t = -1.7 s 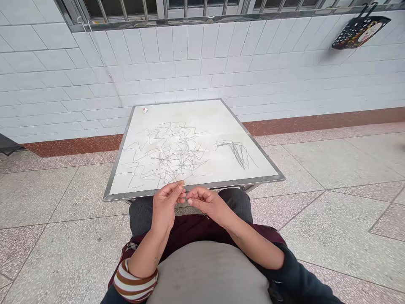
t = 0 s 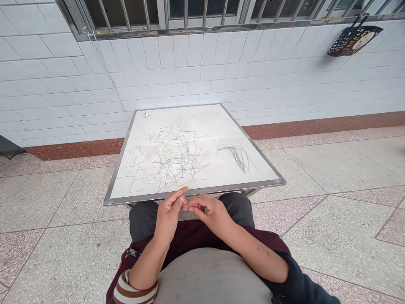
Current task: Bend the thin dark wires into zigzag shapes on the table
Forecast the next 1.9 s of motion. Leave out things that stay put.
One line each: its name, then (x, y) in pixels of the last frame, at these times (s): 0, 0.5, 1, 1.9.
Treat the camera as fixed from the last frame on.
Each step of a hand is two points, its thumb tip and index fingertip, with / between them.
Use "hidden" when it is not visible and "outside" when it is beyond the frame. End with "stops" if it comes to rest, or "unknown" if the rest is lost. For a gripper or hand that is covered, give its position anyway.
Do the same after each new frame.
thin dark wire: (187, 205) (191, 204) (187, 197) (189, 204)
left hand: (184, 197)/(187, 189) (190, 203)/(195, 196) (178, 195)/(180, 190) (186, 202)/(189, 196)
right hand: (192, 207)/(187, 208) (195, 211)/(190, 215) (199, 195)/(202, 184) (194, 199)/(193, 203)

